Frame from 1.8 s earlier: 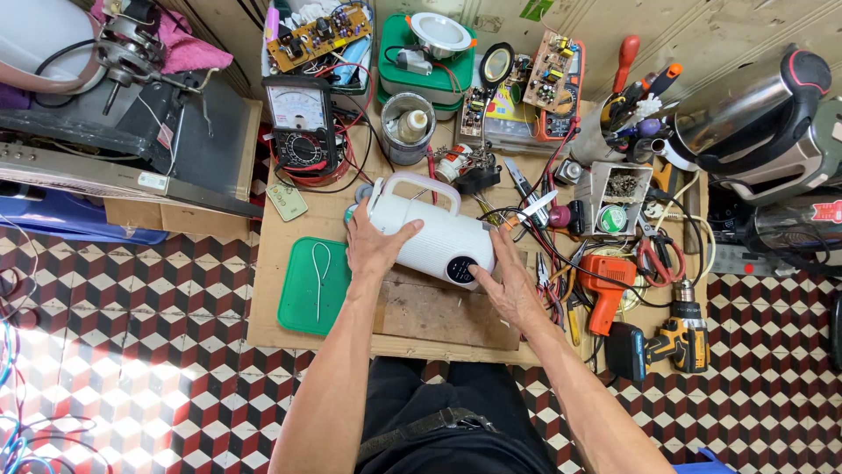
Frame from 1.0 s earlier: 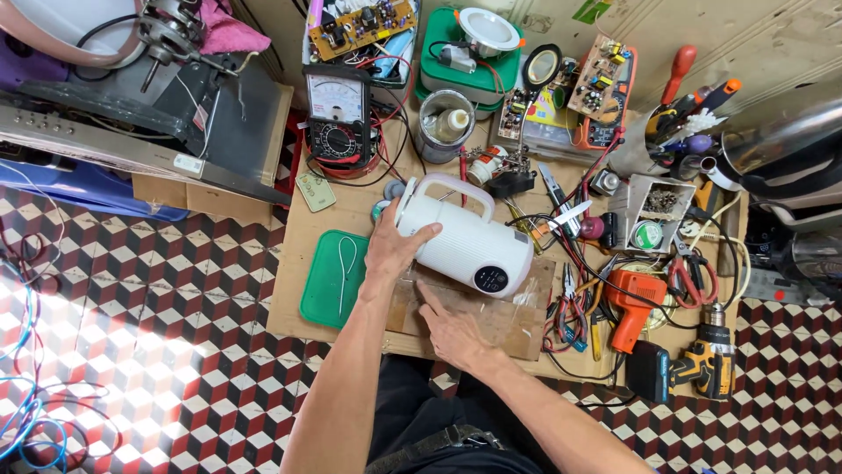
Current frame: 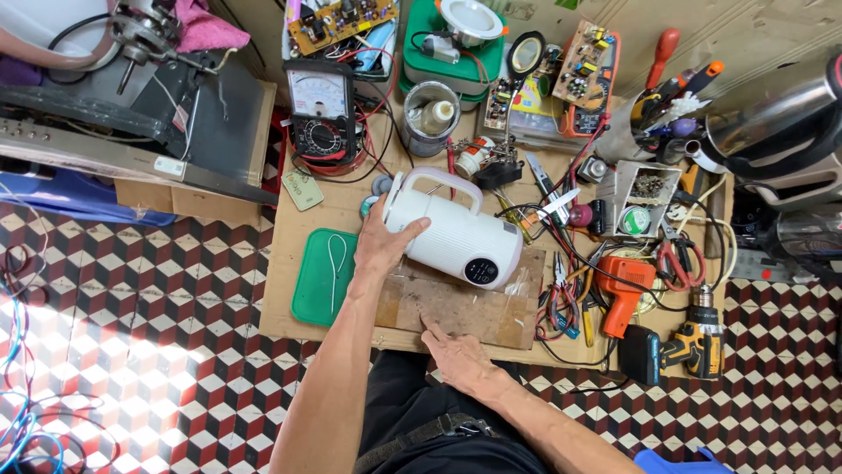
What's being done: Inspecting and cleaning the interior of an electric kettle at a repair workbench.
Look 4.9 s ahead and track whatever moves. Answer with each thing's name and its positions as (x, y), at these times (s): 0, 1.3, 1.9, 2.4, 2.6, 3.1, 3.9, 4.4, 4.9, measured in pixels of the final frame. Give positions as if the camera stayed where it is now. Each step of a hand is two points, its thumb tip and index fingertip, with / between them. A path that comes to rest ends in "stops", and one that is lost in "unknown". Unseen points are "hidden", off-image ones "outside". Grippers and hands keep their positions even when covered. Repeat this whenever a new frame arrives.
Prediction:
right hand: (445, 363)/(432, 341) (492, 274)/(507, 238) (491, 273)/(507, 238) (492, 270)/(506, 236) (495, 273)/(506, 237) (502, 274)/(506, 239) (491, 272)/(503, 238) (509, 270)/(504, 240) (493, 285)/(503, 237)

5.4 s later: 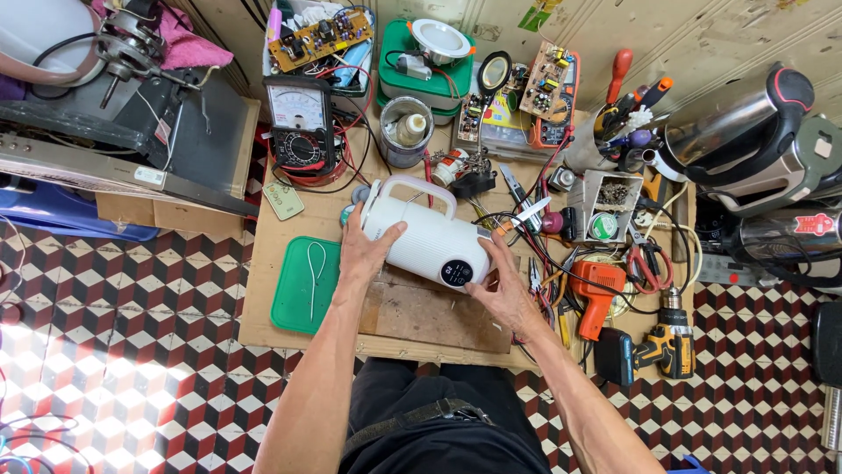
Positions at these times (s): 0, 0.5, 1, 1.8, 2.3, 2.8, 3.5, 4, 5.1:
white electric kettle with round black display: (426, 240) (427, 239) (427, 240) (427, 240) (428, 241) (428, 241) (428, 241) (438, 244) (498, 302)
left hand: (404, 228)/(360, 202) (405, 228)/(360, 201) (405, 228)/(360, 202) (405, 229)/(359, 202) (405, 229)/(361, 203) (405, 230)/(360, 204) (405, 229)/(359, 204) (419, 237)/(379, 198) (505, 349)/(532, 322)
right hand: (466, 290)/(480, 238) (466, 289)/(481, 237) (466, 290)/(481, 237) (465, 291)/(480, 237) (466, 279)/(481, 239) (477, 269)/(482, 242) (487, 264)/(482, 242) (497, 279)/(503, 252) (506, 363)/(503, 338)

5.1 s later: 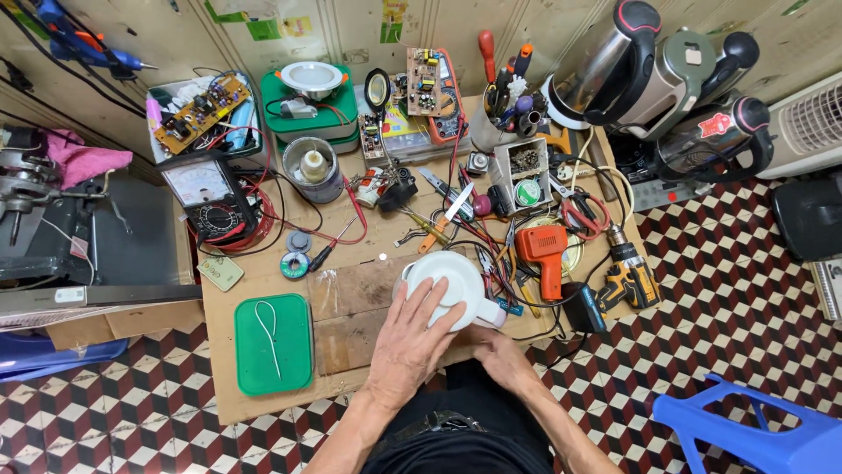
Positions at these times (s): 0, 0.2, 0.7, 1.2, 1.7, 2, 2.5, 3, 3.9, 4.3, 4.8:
white electric kettle with round black display: (445, 298) (446, 302) (446, 301) (451, 293) (452, 286) (445, 281) (462, 227) (454, 199) stops
left hand: (451, 338)/(461, 304) (469, 351)/(444, 298) (463, 320)/(401, 293) (471, 315)/(410, 283) (418, 310)/(400, 288) (394, 362)/(388, 343) (405, 304)/(413, 286) (383, 276)/(403, 262) (386, 273)/(402, 265) (391, 271)/(405, 262) (398, 277)/(402, 268)
right hand: (480, 352)/(473, 330) (521, 325)/(513, 305) (490, 330)/(492, 307) (494, 324)/(501, 312) (500, 298)/(497, 281) (500, 284)/(493, 264) (537, 231)/(528, 211) (529, 196)/(520, 173) (514, 179)/(507, 168) (507, 170)/(515, 160) (508, 170)/(511, 152)

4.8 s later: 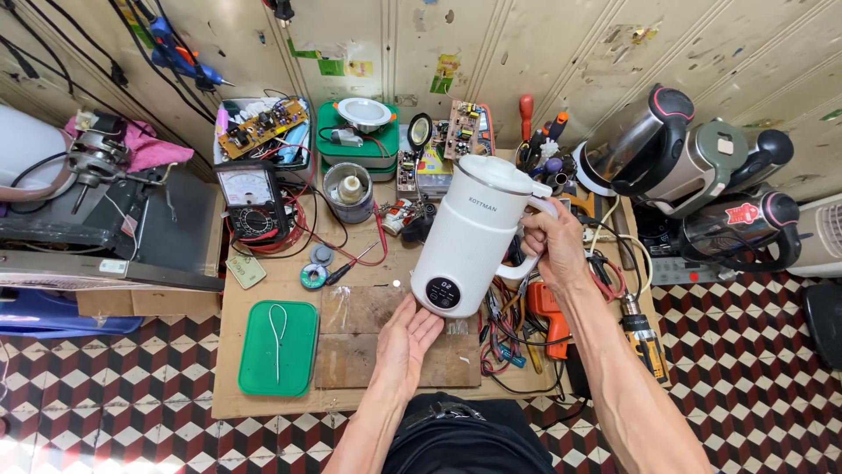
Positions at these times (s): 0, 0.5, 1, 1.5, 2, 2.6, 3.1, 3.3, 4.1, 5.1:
right hand: (526, 220)/(531, 204) (512, 226)/(517, 211) (516, 230)/(524, 221) (518, 228)/(527, 223) (523, 228)/(529, 222) (521, 229)/(527, 221) (521, 229)/(526, 222) stops

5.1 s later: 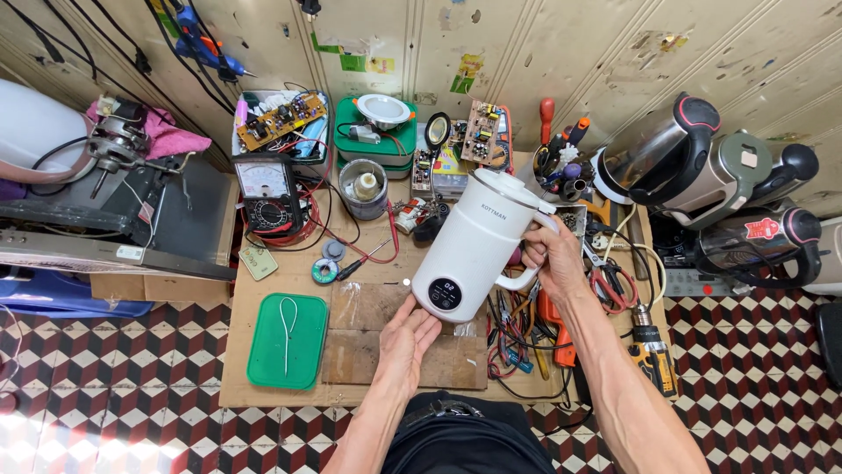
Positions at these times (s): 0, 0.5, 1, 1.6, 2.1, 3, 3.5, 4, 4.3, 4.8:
white electric kettle with round black display: (474, 246) (473, 247) (470, 246) (448, 269) (433, 242) (459, 208) (481, 200) (488, 215) (489, 221) (457, 220)
right hand: (530, 234)/(535, 224) (530, 235)/(536, 224) (527, 235)/(533, 225) (486, 273)/(488, 247) (467, 260)/(472, 229) (483, 240)/(492, 221) (510, 232)/(517, 217) (498, 245)/(510, 229) (498, 249)/(509, 231) (501, 254)/(506, 236)

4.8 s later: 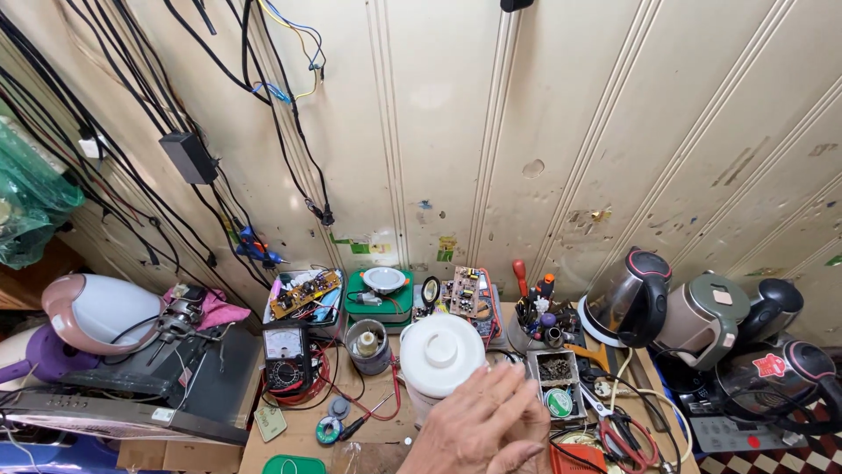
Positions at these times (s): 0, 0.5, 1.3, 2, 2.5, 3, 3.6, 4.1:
white electric kettle with round black display: (442, 367) (450, 384) (456, 380) (464, 375) (453, 380) stops
left hand: (531, 444)/(521, 379) (465, 303)/(435, 253) (395, 392)/(422, 386) (402, 407)/(426, 397) (393, 414)/(419, 406) stops
right hand: (485, 397)/(488, 379) (482, 406)/(487, 388) (509, 388)/(507, 356) (519, 356)/(517, 337) (505, 360)/(505, 345) stops

